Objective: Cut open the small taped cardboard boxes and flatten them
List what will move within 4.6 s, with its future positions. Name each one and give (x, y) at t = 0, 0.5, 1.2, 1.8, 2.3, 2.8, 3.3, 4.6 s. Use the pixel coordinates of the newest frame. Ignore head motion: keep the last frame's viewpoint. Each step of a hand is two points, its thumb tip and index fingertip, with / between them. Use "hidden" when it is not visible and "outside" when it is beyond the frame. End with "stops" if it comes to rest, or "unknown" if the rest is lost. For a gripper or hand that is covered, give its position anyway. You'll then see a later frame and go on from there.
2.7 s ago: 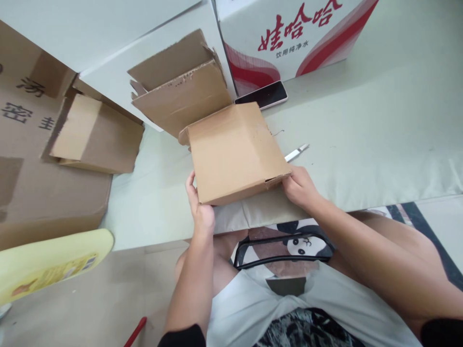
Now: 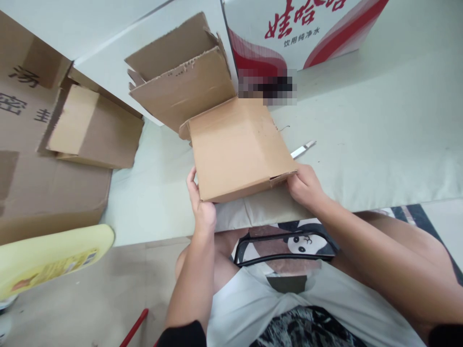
left hand: (206, 181)/(195, 169) (208, 182)/(195, 169) (207, 181)/(195, 169) (207, 181)/(195, 168) (206, 181)/(196, 168) (207, 181)/(195, 168) (206, 182)/(194, 170) (206, 177)/(190, 177)

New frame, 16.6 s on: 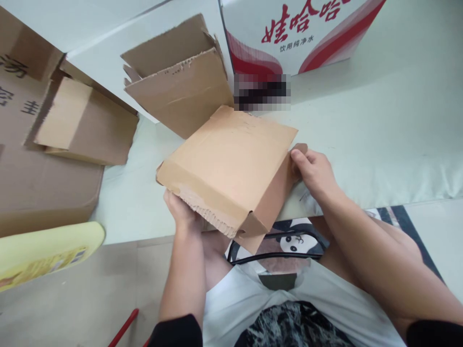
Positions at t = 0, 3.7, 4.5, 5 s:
small brown taped cardboard box: (231, 175) (218, 162) (252, 212) (257, 213)
right hand: (287, 146)/(297, 169) (279, 160)/(283, 158) (282, 176)/(278, 173) (290, 153)/(286, 147)

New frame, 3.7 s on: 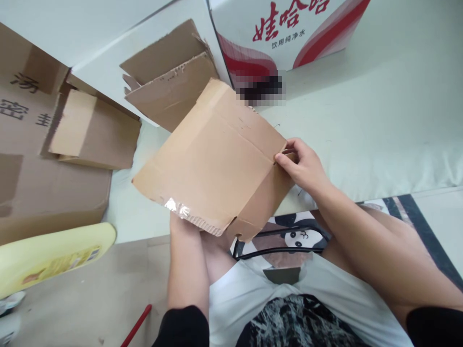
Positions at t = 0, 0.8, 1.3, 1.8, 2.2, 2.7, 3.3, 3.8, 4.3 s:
small brown taped cardboard box: (216, 162) (249, 208) (254, 209) (218, 162) (229, 157) (245, 157) (247, 157) (245, 164) (246, 164)
right hand: (274, 157)/(279, 154) (276, 172)/(274, 169) (283, 149)/(280, 143) (297, 158)/(269, 151) (284, 148)/(282, 138) (291, 141)/(304, 131) (297, 138)/(307, 132) (296, 137)/(299, 138) (298, 136)/(304, 142)

